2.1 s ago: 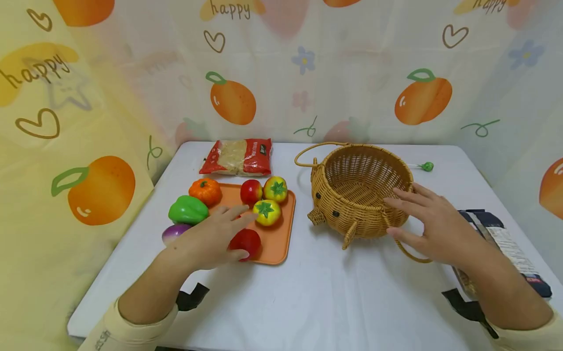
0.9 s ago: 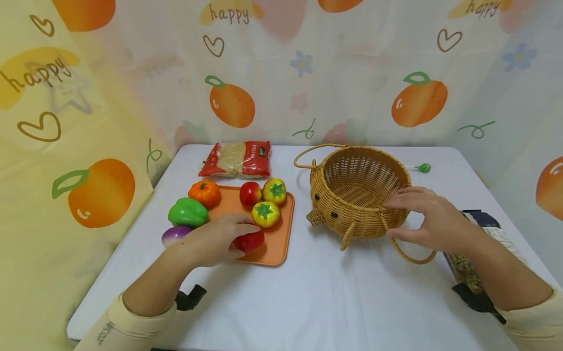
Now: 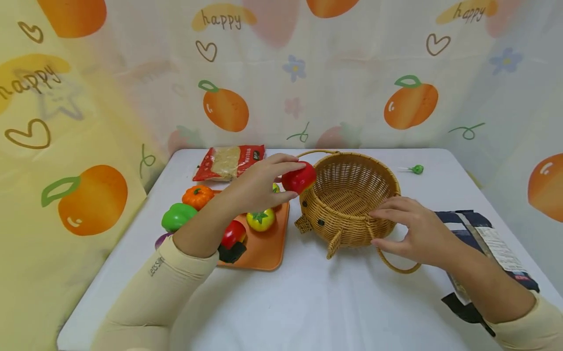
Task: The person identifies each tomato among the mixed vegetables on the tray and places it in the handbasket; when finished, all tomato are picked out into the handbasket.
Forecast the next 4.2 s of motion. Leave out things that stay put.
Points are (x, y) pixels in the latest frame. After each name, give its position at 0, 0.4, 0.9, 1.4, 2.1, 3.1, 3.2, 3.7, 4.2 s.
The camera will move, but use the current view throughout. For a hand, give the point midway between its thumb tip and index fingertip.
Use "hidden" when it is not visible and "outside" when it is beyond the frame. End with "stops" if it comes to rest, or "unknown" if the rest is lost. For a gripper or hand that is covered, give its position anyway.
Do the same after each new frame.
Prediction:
red tomato: (299, 177) (331, 176) (337, 192) (334, 207) hidden hidden hidden hidden hidden
red and yellow tomato: (233, 235) (233, 235) (233, 235) (233, 235) (233, 235) (233, 237) (233, 237) (231, 236) (227, 225)
left hand: (295, 182) (330, 179) (335, 196) (340, 194) (283, 201) (234, 245) (233, 246) (233, 242) (228, 229)

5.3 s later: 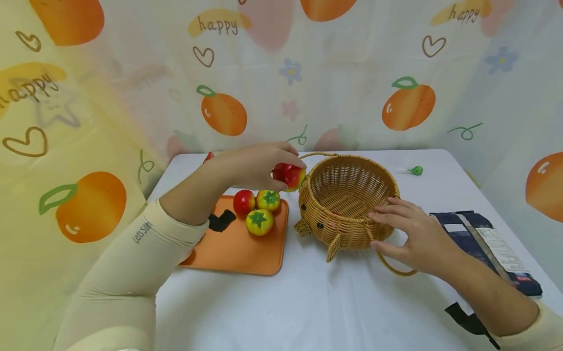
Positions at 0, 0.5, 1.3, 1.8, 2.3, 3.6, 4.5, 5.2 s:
red and yellow tomato: (289, 175) (330, 178) (336, 197) (330, 198) stops
red and yellow tomato with green leaves: (259, 222) (259, 222) (259, 222) (259, 222) (259, 222) (264, 222) (264, 224) (273, 199)
left hand: (291, 183) (331, 183) (338, 200) (334, 188) (295, 185) (264, 227) (263, 227) (272, 203)

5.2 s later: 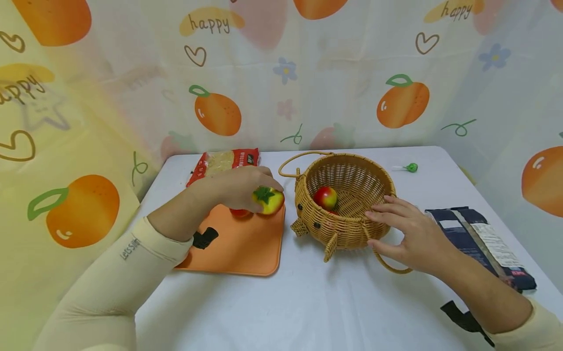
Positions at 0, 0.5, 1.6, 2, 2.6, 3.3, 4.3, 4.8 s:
red and yellow tomato with green leaves: (268, 200) (286, 182) (339, 195) (341, 202) (372, 209) stops
left hand: (268, 203) (285, 186) (336, 197) (333, 195) (313, 186) (274, 193) (267, 207) (266, 201)

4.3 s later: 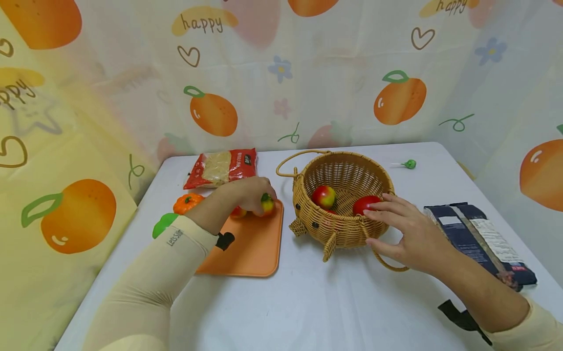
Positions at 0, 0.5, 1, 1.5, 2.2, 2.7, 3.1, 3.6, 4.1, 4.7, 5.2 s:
red and yellow tomato with green leaves: (264, 204) (262, 197) (267, 179) (298, 169) (336, 192) (348, 204) stops
red and yellow tomato: (238, 210) (238, 210) (238, 210) (238, 210) (238, 210) (238, 210) (238, 210) (238, 210) (249, 208) stops
left hand: (265, 208) (263, 201) (267, 183) (299, 174) (336, 194) (331, 189) (301, 182) (262, 194) (252, 206) stops

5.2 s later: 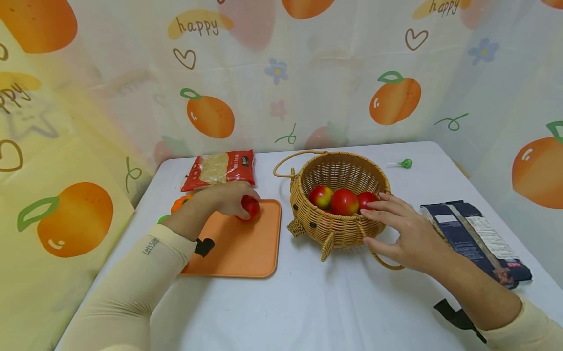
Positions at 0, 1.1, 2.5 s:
red and yellow tomato: (247, 208) (271, 178) (336, 179)
left hand: (250, 210) (275, 181) (331, 183)

